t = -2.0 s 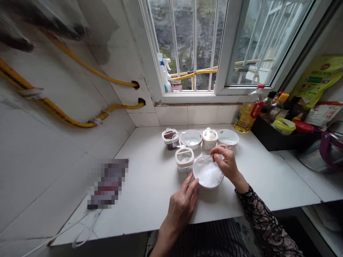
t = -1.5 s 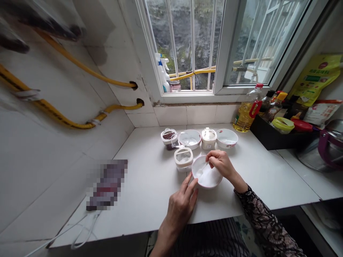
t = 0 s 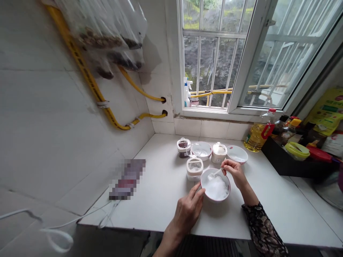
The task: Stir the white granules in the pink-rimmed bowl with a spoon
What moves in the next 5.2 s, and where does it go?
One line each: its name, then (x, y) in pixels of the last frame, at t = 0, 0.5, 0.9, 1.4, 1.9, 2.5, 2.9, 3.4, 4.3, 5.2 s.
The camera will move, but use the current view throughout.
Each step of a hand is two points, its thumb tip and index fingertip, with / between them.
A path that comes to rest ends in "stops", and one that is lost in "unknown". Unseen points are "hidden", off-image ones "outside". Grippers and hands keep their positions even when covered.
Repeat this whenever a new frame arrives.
small white plastic spoon: (216, 173) (217, 169) (203, 162) (216, 168) (222, 175) (218, 182) (217, 179) (217, 177) (213, 182) (216, 176)
right hand: (223, 166)/(222, 167) (225, 163)/(224, 165) (214, 165)/(211, 164) (227, 165)/(223, 166) (229, 167)/(225, 167) (222, 172)/(219, 174) (223, 170)/(220, 172) (224, 168)/(222, 169) (219, 173)/(215, 176) (223, 169)/(221, 170)

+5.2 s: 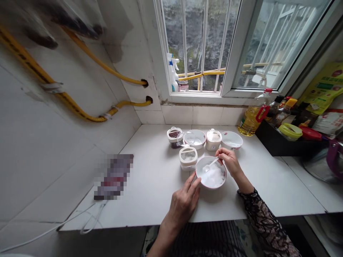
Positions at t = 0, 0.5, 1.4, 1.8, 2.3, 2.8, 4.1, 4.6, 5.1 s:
small white plastic spoon: (211, 164) (198, 150) (209, 170) (207, 171) (210, 161) (212, 158) (208, 165) (208, 166) (209, 161)
right hand: (219, 156)/(217, 157) (208, 150)/(205, 150) (215, 160)/(212, 163) (213, 161)/(210, 165) (218, 152)/(216, 153) (219, 150)/(218, 150) (213, 158)/(209, 162) (216, 158)/(213, 161) (218, 154)/(215, 155)

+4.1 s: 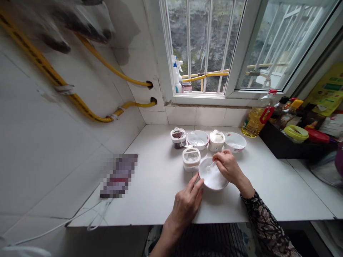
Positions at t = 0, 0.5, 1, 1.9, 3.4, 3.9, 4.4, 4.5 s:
small white plastic spoon: (211, 166) (212, 167) (212, 162) (213, 161) (211, 165) (204, 152) (214, 161) (212, 170)
right hand: (216, 160)/(212, 163) (219, 159)/(216, 162) (222, 155)/(219, 156) (222, 156)/(217, 160) (222, 157)/(218, 158) (216, 151)/(213, 151) (221, 156)/(217, 159) (218, 162)/(215, 167)

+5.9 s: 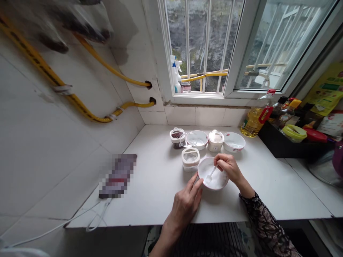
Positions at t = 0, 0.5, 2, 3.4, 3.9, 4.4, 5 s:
small white plastic spoon: (212, 173) (214, 168) (213, 163) (202, 151) (208, 170) (211, 165) (207, 156)
right hand: (218, 163)/(216, 167) (221, 159)/(218, 163) (221, 154)/(218, 158) (216, 154)/(210, 153) (214, 165)/(210, 170) (220, 156)/(218, 160) (218, 151)/(216, 153)

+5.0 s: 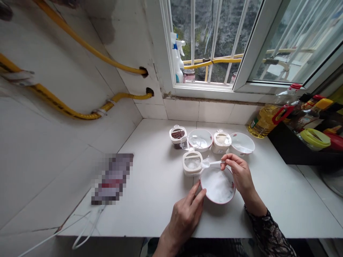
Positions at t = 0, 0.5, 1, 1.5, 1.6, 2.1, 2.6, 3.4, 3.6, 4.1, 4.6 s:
small white plastic spoon: (212, 163) (205, 161) (220, 171) (212, 178) (217, 175) (215, 181) (217, 175) (221, 192) (218, 188) (212, 184) (223, 186)
right hand: (225, 159)/(222, 160) (220, 168)/(212, 167) (228, 168)/(226, 175) (220, 176)/(216, 183) (223, 174)/(220, 179) (219, 176)/(217, 185) (222, 171)/(218, 178) (229, 196)/(225, 205) (226, 194)/(220, 199) (223, 186)/(214, 187) (237, 201)/(225, 197)

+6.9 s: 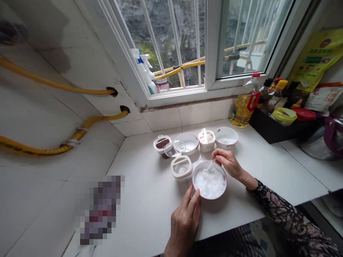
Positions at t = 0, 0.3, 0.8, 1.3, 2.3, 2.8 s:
small white plastic spoon: (210, 166) (210, 166) (206, 160) (191, 164) (207, 165) (207, 165)
right hand: (216, 156)/(212, 161) (216, 156)/(214, 160) (215, 151)/(213, 153) (203, 164)/(196, 167) (215, 154)/(213, 158) (216, 154)/(214, 157)

